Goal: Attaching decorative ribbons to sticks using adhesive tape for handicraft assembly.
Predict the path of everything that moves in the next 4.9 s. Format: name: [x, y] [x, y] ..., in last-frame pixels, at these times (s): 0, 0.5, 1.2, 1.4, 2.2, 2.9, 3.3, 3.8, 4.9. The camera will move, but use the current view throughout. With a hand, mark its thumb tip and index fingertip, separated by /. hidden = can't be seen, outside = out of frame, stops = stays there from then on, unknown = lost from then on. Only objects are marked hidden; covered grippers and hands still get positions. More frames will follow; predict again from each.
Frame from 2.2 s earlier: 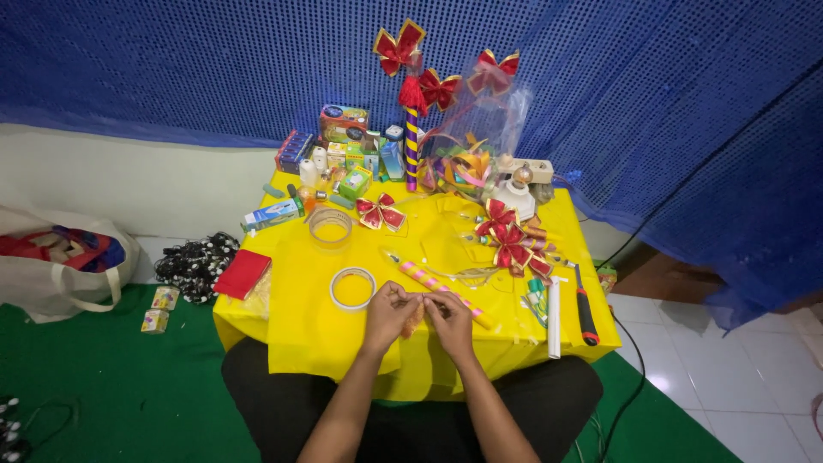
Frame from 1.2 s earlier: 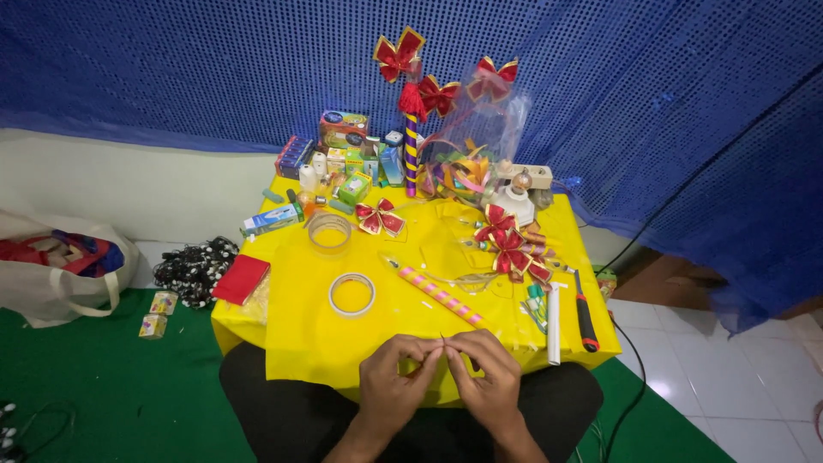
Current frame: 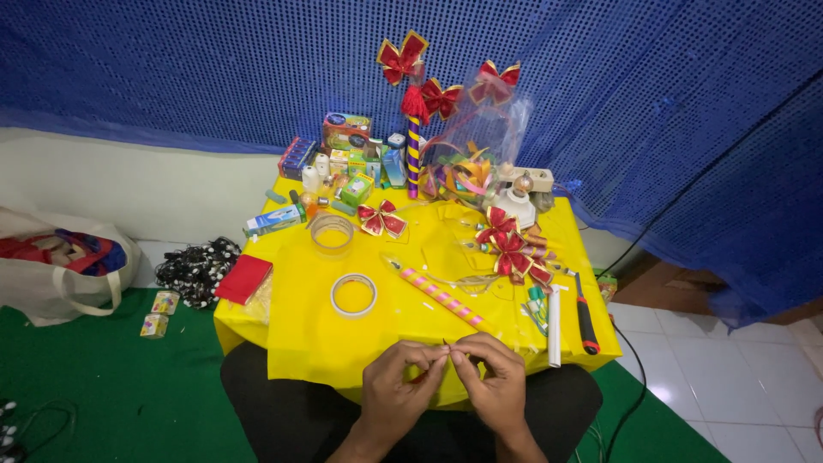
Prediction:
small reddish ribbon piece: [447, 347] [448, 347] [448, 346] [448, 345] [448, 349] [441, 359] [436, 361] [430, 355] [433, 350]
left hand: [446, 361]/[424, 370] [446, 361]/[425, 371] [444, 361]/[424, 369] [444, 361]/[423, 369] [444, 363]/[423, 371] [432, 363]/[411, 360] [428, 364]/[410, 349] [433, 360]/[409, 349] [429, 351]/[414, 335]

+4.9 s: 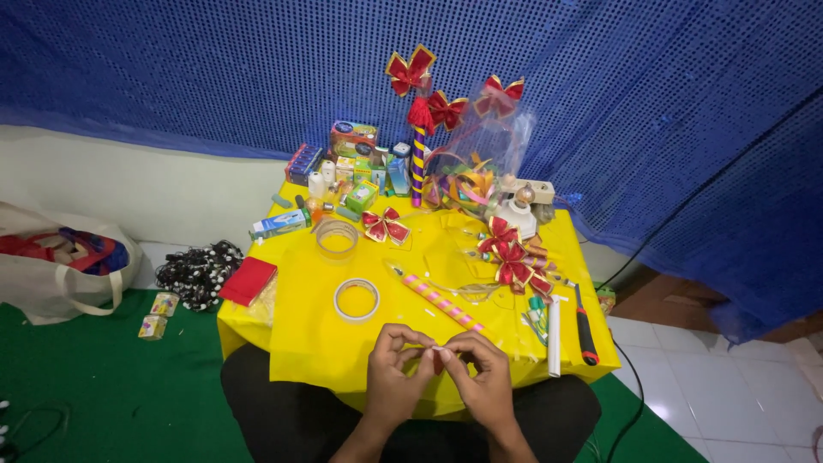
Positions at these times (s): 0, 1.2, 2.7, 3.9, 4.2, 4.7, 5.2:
small reddish ribbon piece: [436, 356] [439, 357] [434, 357] [428, 351] [436, 347] [436, 352] [432, 340]
left hand: [432, 357]/[418, 341] [437, 361]/[432, 350] [428, 352]/[426, 355] [421, 357]/[419, 342] [426, 356]/[419, 334] [426, 349]/[417, 326] [424, 353]/[414, 335]
right hand: [443, 358]/[443, 356] [446, 357]/[446, 356] [444, 353]/[439, 350] [437, 349]/[438, 349] [448, 345]/[447, 345] [448, 345]/[456, 334] [429, 354]/[433, 345]

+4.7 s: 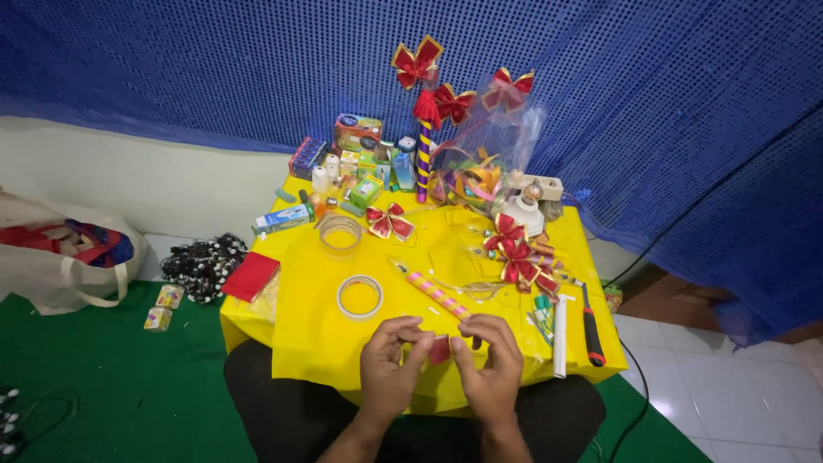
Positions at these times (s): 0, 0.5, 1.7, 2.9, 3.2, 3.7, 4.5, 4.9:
left hand: [430, 346]/[421, 323] [428, 350]/[418, 332] [434, 364]/[422, 350] [441, 362]/[436, 352] [444, 363]/[436, 351] [444, 360]/[434, 351] [444, 363]/[434, 349] [440, 358]/[431, 348]
right hand: [452, 342]/[460, 331] [433, 351]/[437, 342] [437, 359]/[440, 350] [447, 360]/[449, 352] stops

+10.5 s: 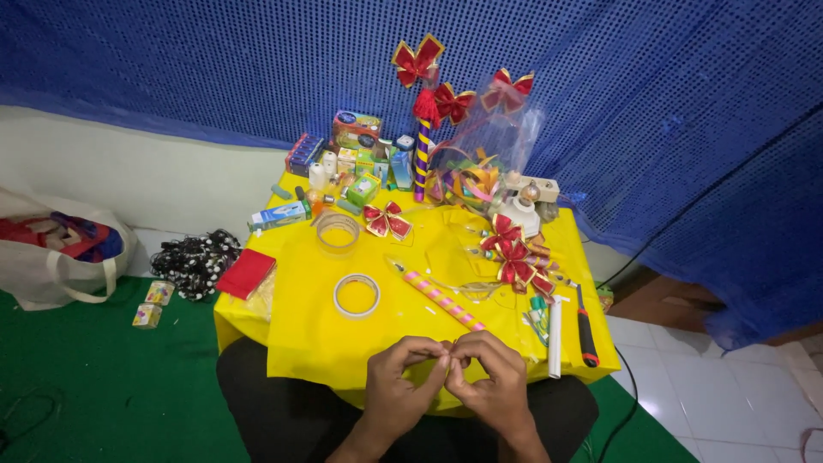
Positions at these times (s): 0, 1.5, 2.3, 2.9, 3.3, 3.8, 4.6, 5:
small reddish ribbon piece: [447, 346] [441, 337] [451, 345] [440, 338] [438, 337] [445, 345] [449, 329] [449, 326]
left hand: [447, 365]/[440, 352] [446, 366]/[443, 352] [442, 364]/[445, 354] [440, 366]/[439, 354] [442, 365]/[441, 354] [434, 346]/[438, 342] [445, 335]/[446, 328] [445, 337]/[446, 330]
right hand: [452, 363]/[455, 360] [452, 354]/[455, 348] [449, 353]/[455, 350] [446, 361]/[451, 350] [450, 360]/[453, 351] [484, 328]/[487, 328] [453, 336]/[453, 325] [456, 333]/[456, 328]

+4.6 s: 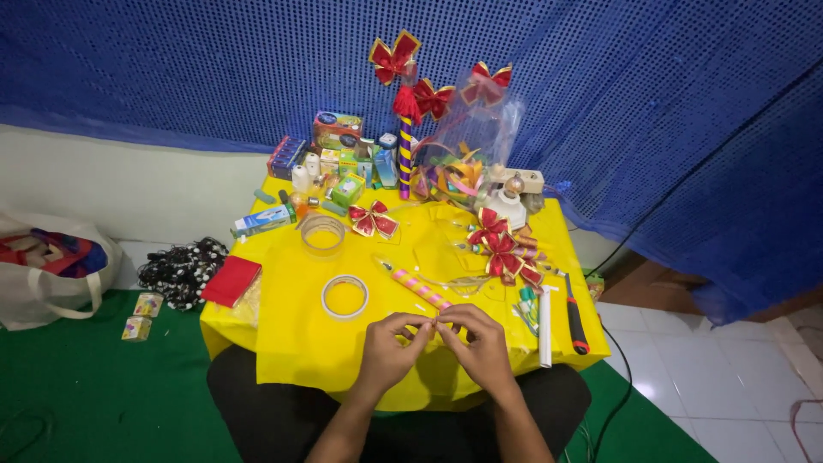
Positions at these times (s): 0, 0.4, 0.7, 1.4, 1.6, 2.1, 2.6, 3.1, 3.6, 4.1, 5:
small reddish ribbon piece: [435, 324] [434, 321] [438, 324] [398, 316] [408, 320] [408, 344] [494, 350] [525, 329] [492, 251] [456, 184] [468, 155]
pink and yellow striped stick: [428, 295] [428, 295] [428, 295] [428, 295] [428, 295] [428, 295] [429, 296] [427, 290] [418, 245] [404, 166] [427, 133]
left hand: [430, 330]/[431, 323] [431, 331]/[432, 325] [427, 333]/[431, 331] [383, 318]/[387, 315] [392, 319]/[395, 317] [398, 342]/[404, 345] [441, 327]/[448, 310] [447, 305]/[451, 303] [444, 266]/[450, 264] [439, 195]/[445, 183] [442, 152]/[443, 131]
right hand: [439, 330]/[438, 320] [442, 328]/[441, 322] [453, 326]/[454, 323] [512, 301]/[525, 311] [480, 312]/[485, 304] [414, 348]/[409, 345] [499, 349]/[494, 344] [531, 325]/[527, 323] [499, 242]/[497, 236] [459, 179]/[456, 175] [477, 154]/[473, 151]

